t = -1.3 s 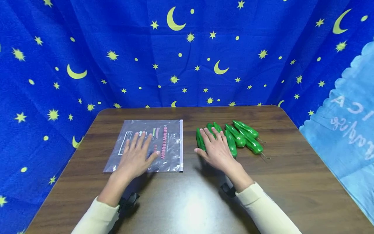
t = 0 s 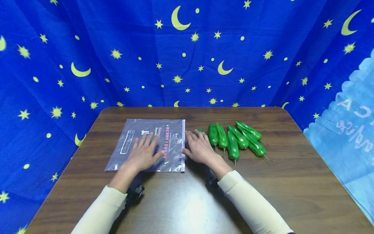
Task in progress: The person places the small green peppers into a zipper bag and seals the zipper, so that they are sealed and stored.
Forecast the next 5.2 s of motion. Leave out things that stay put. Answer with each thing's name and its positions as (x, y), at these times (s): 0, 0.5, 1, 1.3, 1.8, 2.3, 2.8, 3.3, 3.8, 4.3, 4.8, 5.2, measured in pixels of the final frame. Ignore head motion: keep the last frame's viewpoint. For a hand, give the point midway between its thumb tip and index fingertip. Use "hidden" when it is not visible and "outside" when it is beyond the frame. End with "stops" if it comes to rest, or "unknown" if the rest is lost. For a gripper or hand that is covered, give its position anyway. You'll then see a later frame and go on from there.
clear plastic zipper bag: (150, 144) (150, 144) (150, 144) (150, 144) (150, 144) (149, 144) (148, 144) (146, 144) (147, 144) (144, 144) (142, 145) (142, 146)
right hand: (182, 141) (180, 142) (181, 146) (182, 147) (182, 148) (179, 148) (177, 149) (174, 147) (174, 152) (173, 150) stops

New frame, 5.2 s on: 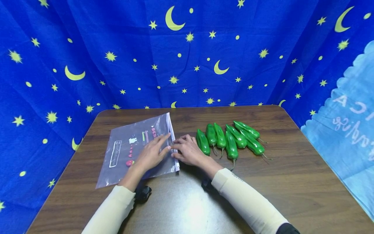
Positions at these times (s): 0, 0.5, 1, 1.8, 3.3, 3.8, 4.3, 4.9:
clear plastic zipper bag: (139, 149) (139, 150) (138, 152) (135, 151) (128, 143) stops
left hand: (169, 140) (170, 144) (169, 145) (165, 144) (154, 138) stops
right hand: (169, 151) (168, 152) (168, 154) (181, 142) (197, 138) (206, 137) (217, 137) (233, 136)

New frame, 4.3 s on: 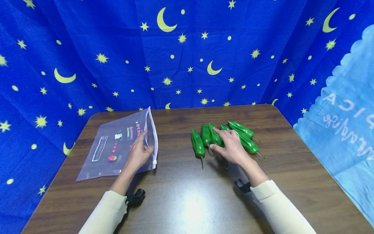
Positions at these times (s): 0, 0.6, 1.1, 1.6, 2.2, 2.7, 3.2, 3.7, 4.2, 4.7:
right hand: (211, 137) (227, 136) (240, 136) (249, 136) (260, 137) (253, 140) (250, 143) stops

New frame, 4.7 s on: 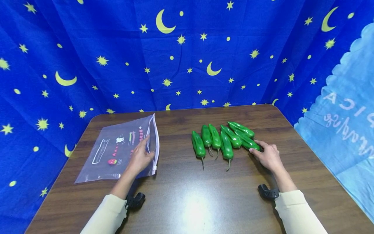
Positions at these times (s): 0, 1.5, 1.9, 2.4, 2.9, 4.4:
small green pepper: (248, 142) (229, 133) (218, 132) (208, 132) (199, 135) (176, 142)
right hand: (252, 144) (234, 136) (223, 135) (212, 136) (203, 138) (181, 144)

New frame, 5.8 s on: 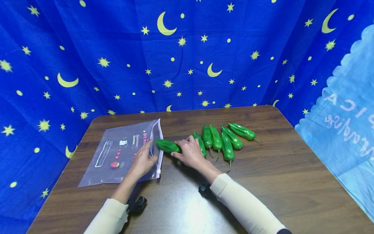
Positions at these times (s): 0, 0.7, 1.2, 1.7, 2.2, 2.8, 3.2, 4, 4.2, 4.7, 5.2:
small green pepper: (168, 146) (165, 146) (165, 146) (163, 146) (160, 147) (158, 148) (156, 148) (153, 147) (153, 147) (150, 147) (148, 147)
right hand: (171, 148) (170, 149) (168, 148) (165, 149) (162, 149) (161, 150) (164, 151) (162, 153) (161, 153) (158, 152) (157, 153)

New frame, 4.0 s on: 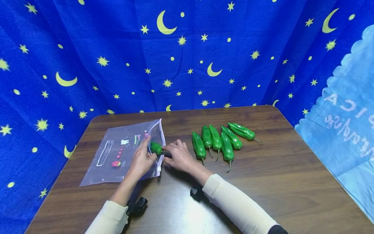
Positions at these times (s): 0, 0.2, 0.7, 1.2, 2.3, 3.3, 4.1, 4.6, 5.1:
right hand: (161, 153) (160, 153) (158, 152) (156, 153) (180, 144) (216, 132) (237, 129) (250, 129) (250, 131)

